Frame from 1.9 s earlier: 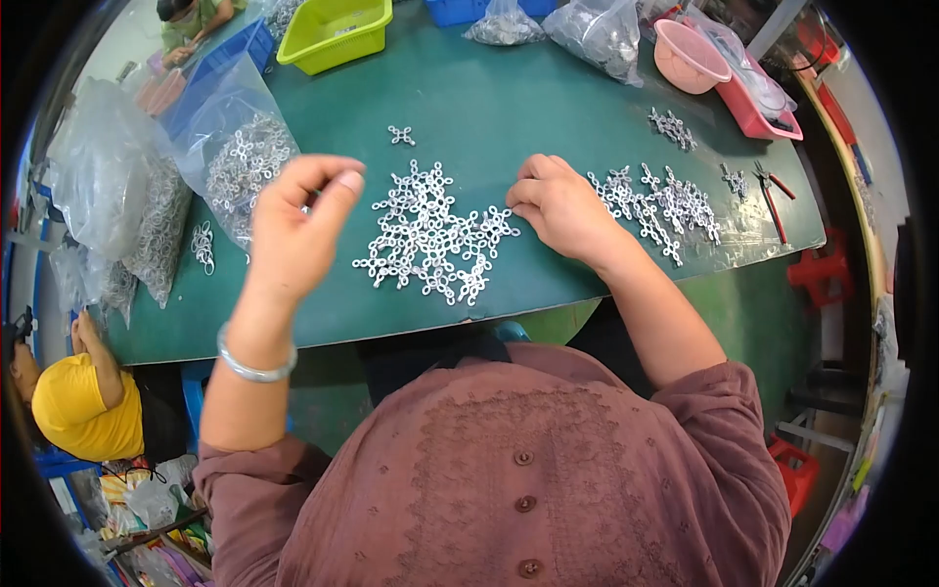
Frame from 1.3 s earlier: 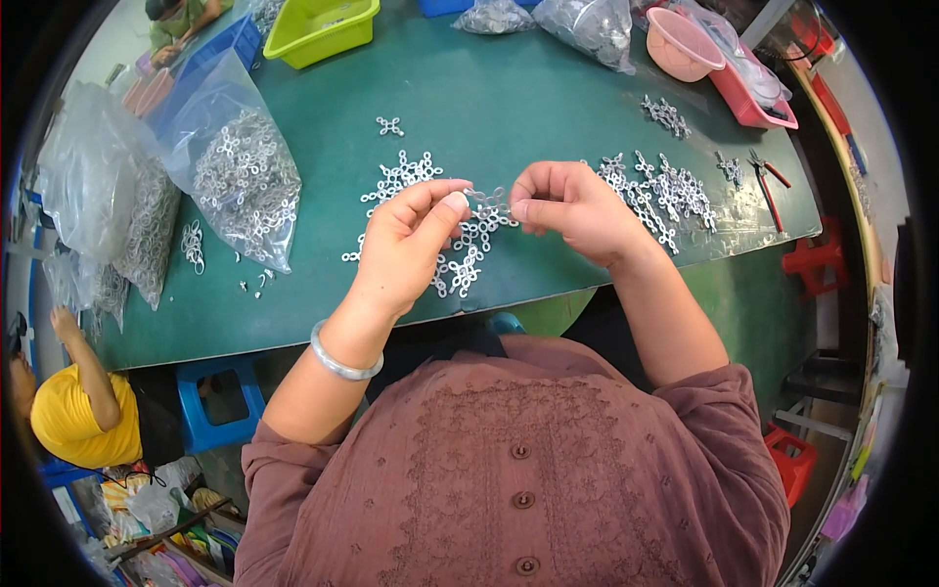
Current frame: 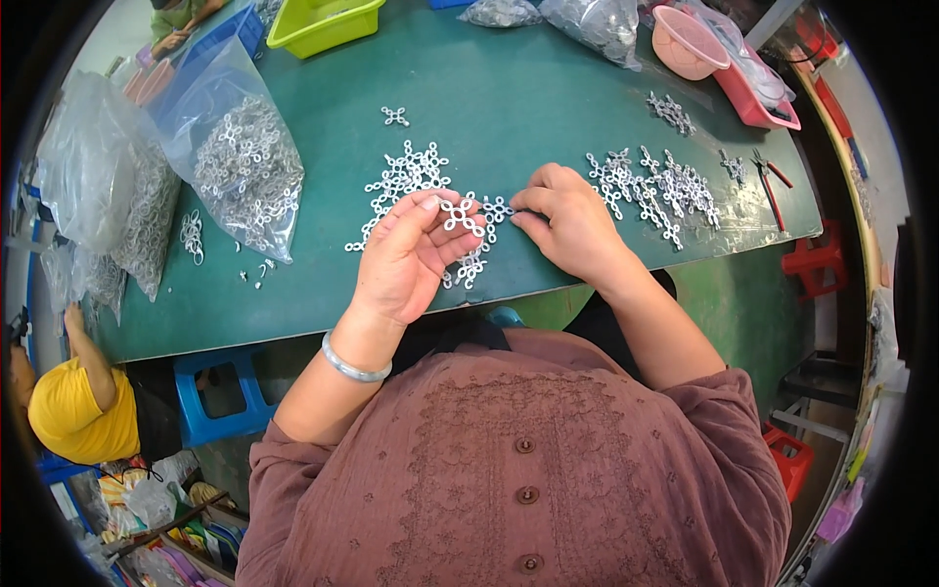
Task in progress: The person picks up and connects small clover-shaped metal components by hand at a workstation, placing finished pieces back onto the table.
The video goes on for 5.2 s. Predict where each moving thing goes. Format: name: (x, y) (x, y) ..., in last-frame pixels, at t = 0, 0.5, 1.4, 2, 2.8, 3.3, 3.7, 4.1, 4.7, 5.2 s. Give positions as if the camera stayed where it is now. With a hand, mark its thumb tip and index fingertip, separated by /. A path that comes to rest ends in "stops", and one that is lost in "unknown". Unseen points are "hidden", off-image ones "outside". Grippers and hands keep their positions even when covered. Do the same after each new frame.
bunch of clover-shaped metal pieces: hidden (452, 249) (448, 244) (431, 250) (443, 259) (442, 252) (436, 241) (411, 248) (420, 254) (427, 259)
clover-shaped metal piece: (496, 210) (487, 207) (462, 223) hidden hidden hidden hidden hidden hidden hidden
clover-shaped metal piece: hidden hidden (488, 218) (500, 222) (479, 215) (469, 214) (449, 228) hidden hidden hidden
clover-shaped metal piece: hidden hidden hidden hidden hidden hidden hidden (476, 229) (476, 229) (499, 195)
left hand: (427, 200)/(451, 197) (455, 200)/(463, 208) (439, 209)/(455, 198) (430, 218)/(440, 204) (454, 204)/(458, 209) (434, 202)/(458, 196) (417, 200)/(442, 204) (396, 203)/(411, 199) unknown
right hand: (524, 219)/(521, 205) (520, 214)/(522, 204) (509, 234)/(500, 203) (522, 221)/(518, 208) (515, 215)/(505, 232) (495, 231)/(492, 228) (490, 219)/(484, 214) (490, 226)/(486, 218) (507, 231)/(513, 224) (517, 221)/(522, 216)

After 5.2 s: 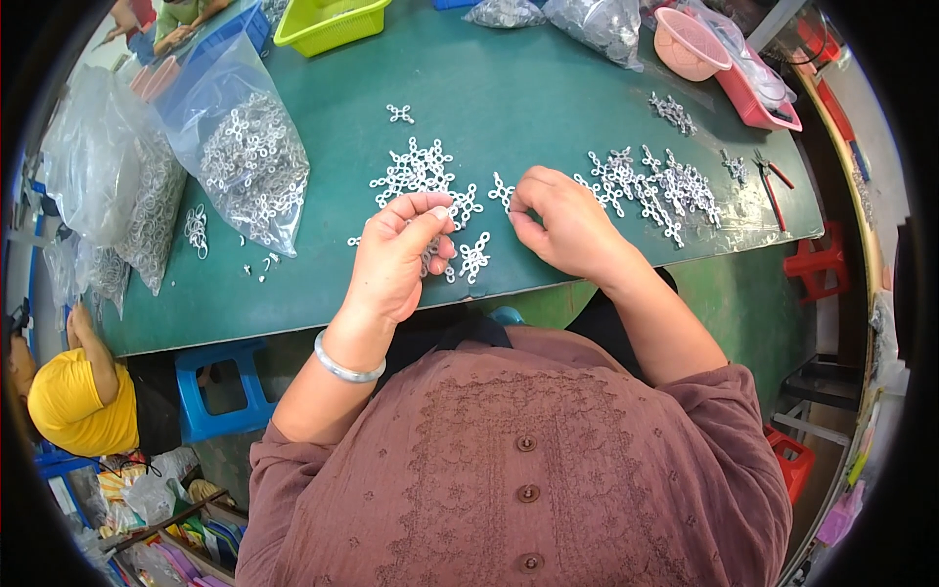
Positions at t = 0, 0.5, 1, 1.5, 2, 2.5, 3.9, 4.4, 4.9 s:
bunch of clover-shaped metal pieces: (430, 254) (431, 253) (438, 251) (435, 254) (442, 251) (413, 233) (439, 249) (407, 238) (421, 259)
clover-shaped metal piece: (502, 191) (496, 189) (473, 207) (470, 213) (463, 218) (416, 221) hidden hidden hidden
clover-shaped metal piece: hidden hidden hidden hidden hidden (476, 252) (470, 207) (409, 227) hidden
clover-shaped metal piece: hidden hidden hidden hidden hidden hidden (472, 252) (468, 248) (498, 217)
left hand: (439, 209)/(450, 200) (440, 209)/(451, 200) (448, 198)/(460, 197) (441, 202)/(455, 196) (434, 205)/(447, 192) (395, 195)/(411, 189) (441, 192)/(452, 203) (396, 190)/(413, 190) (429, 213)/(439, 205)
right hand: (519, 218)/(525, 212) (518, 208)/(525, 202) (503, 226)/(508, 220) (497, 222)/(501, 218) (485, 242)/(492, 227) (498, 240)/(489, 230) (498, 217)/(491, 227) (492, 239)/(487, 235) (525, 214)/(521, 207)

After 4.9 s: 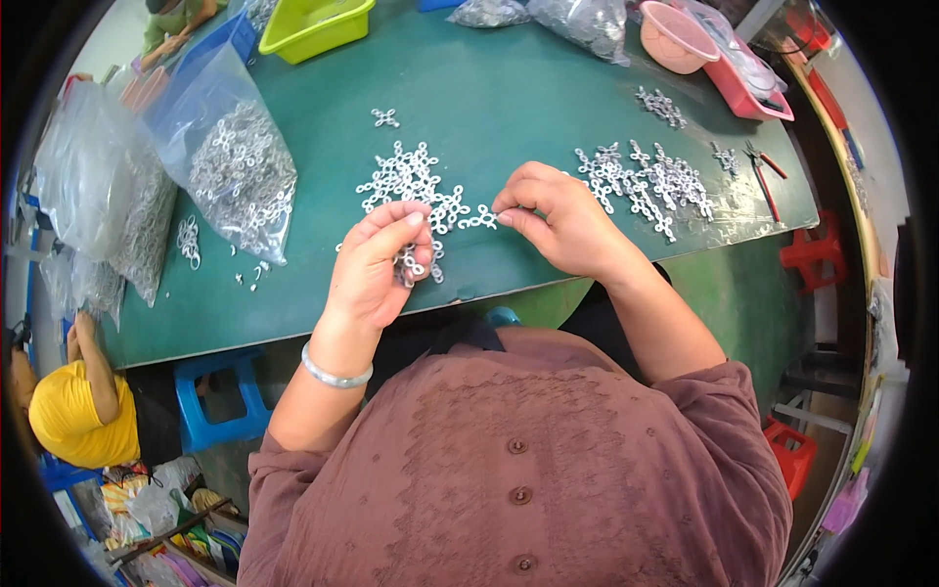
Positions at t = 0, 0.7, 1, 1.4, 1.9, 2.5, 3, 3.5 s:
bunch of clover-shaped metal pieces: (406, 264) (364, 267) (354, 276) (369, 280) (413, 270) (417, 269) (369, 254) (378, 266)
clover-shaped metal piece: (481, 219) (639, 95) hidden hidden hidden hidden hidden hidden
clover-shaped metal piece: (453, 204) (453, 204) (453, 204) (456, 205) (441, 213) (440, 215) (369, 235) hidden
left hand: (412, 218)/(422, 209) (360, 228)/(374, 212) (356, 234)/(365, 221) (371, 236)/(384, 227) (417, 216)/(424, 216) (413, 215)/(430, 200) (353, 216)/(370, 207) (379, 231)/(382, 210)
right hand: (509, 214)/(505, 207) (639, 83)/(643, 78) (490, 179)/(478, 167) (485, 195)/(484, 191) (476, 215)/(481, 210) (469, 226)/(467, 223) (465, 205)/(460, 197) (466, 189)/(467, 183)

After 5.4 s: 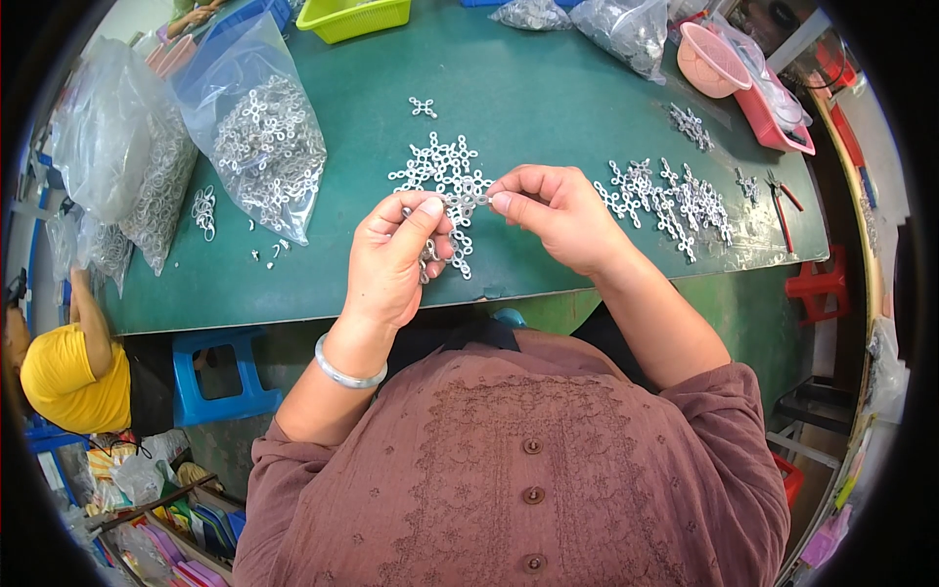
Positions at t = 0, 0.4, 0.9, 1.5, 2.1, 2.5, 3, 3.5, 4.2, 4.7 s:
clover-shaped metal piece: (467, 198) (464, 203) (459, 206) (416, 231) hidden hidden hidden hidden hidden hidden
clover-shaped metal piece: hidden hidden hidden (477, 182) (491, 179) (473, 202) (464, 206) (457, 211) hidden hidden
clover-shaped metal piece: hidden hidden hidden hidden hidden hidden hidden hidden (466, 184) (462, 203)

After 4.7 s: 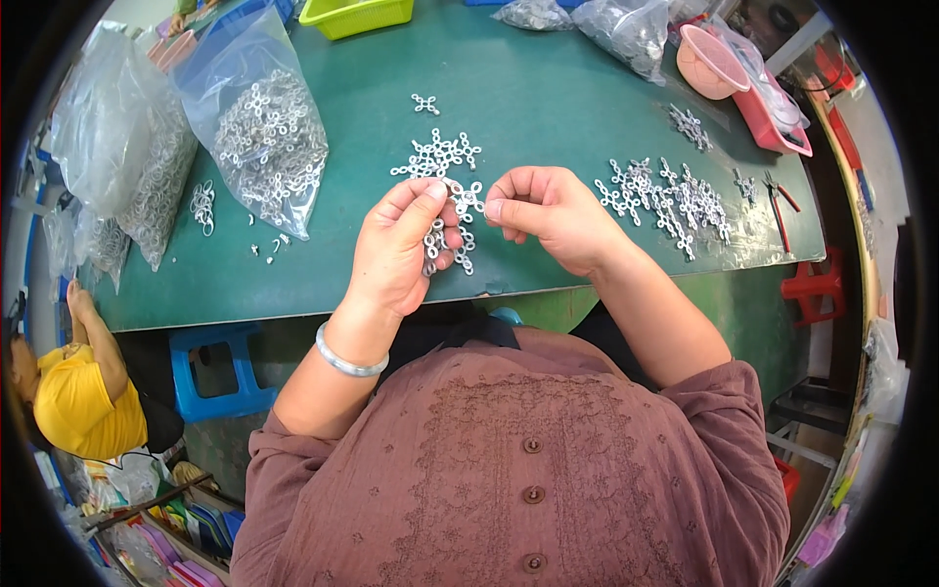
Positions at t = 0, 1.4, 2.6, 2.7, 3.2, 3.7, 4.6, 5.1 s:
bunch of clover-shaped metal pieces: (434, 244) (431, 246) (386, 265) (386, 265) (388, 266) (384, 266) (377, 267) (417, 271)
clover-shaped metal piece: hidden hidden (601, 211) (606, 211) (610, 231) (608, 229) (622, 231) (622, 231)
left hand: (439, 185)/(444, 192) (429, 191)/(450, 184) (381, 217)/(400, 203) stops
right hand: (488, 208)/(487, 213) (488, 221)/(483, 219) (622, 230)/(624, 227) (623, 228)/(626, 228) (648, 239)/(649, 245) (629, 251)/(630, 244) (481, 214)/(470, 200) (477, 213)/(478, 212)

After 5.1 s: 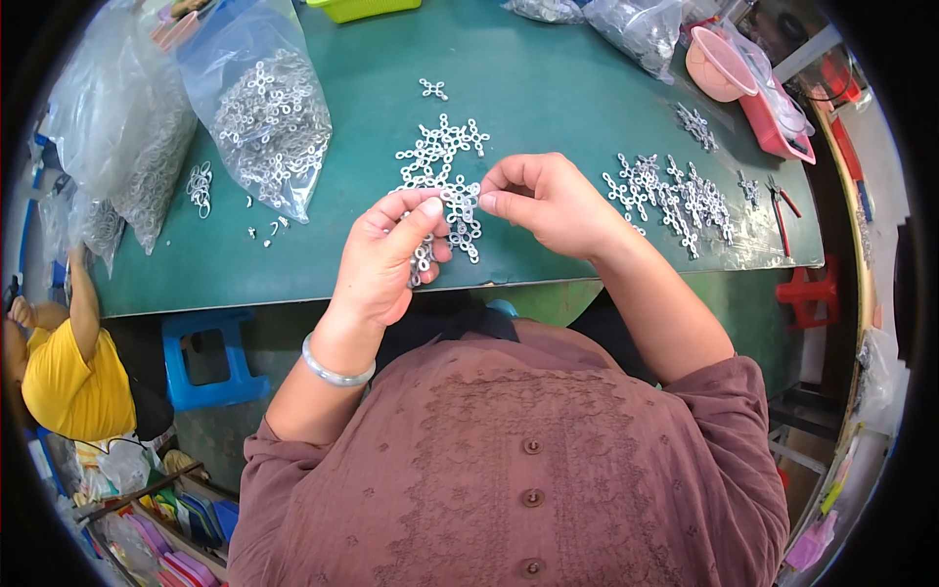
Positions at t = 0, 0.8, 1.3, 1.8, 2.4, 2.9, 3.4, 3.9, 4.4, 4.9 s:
bunch of clover-shaped metal pieces: (421, 257) (439, 239) (444, 240) (444, 236) (452, 220) (451, 215) (387, 237) (378, 248) (430, 247) (445, 240)
clover-shaped metal piece: (461, 198) (477, 199) (483, 194) (480, 197) (490, 182) (540, 149) (643, 172) hidden hidden hidden
clover-shaped metal piece: hidden hidden hidden hidden hidden hidden hidden (460, 188) (486, 182) (485, 191)
left hand: (431, 202)/(441, 200) (448, 181)/(461, 193) (455, 182)/(465, 191) (455, 180)/(463, 187) (463, 166)/(479, 169) (466, 163)/(479, 163) (393, 186)/(411, 176) (376, 207)/(389, 185) (440, 190)/(453, 189) (454, 181)/(461, 190)
right hand: (485, 200)/(485, 200) (504, 212)/(496, 231) (503, 213)/(499, 220) (503, 222)/(497, 219) (517, 204)/(504, 215) (571, 173)/(554, 184) (658, 170)/(653, 177) (486, 195)/(485, 183) (521, 184)/(521, 178) (515, 184)/(509, 194)

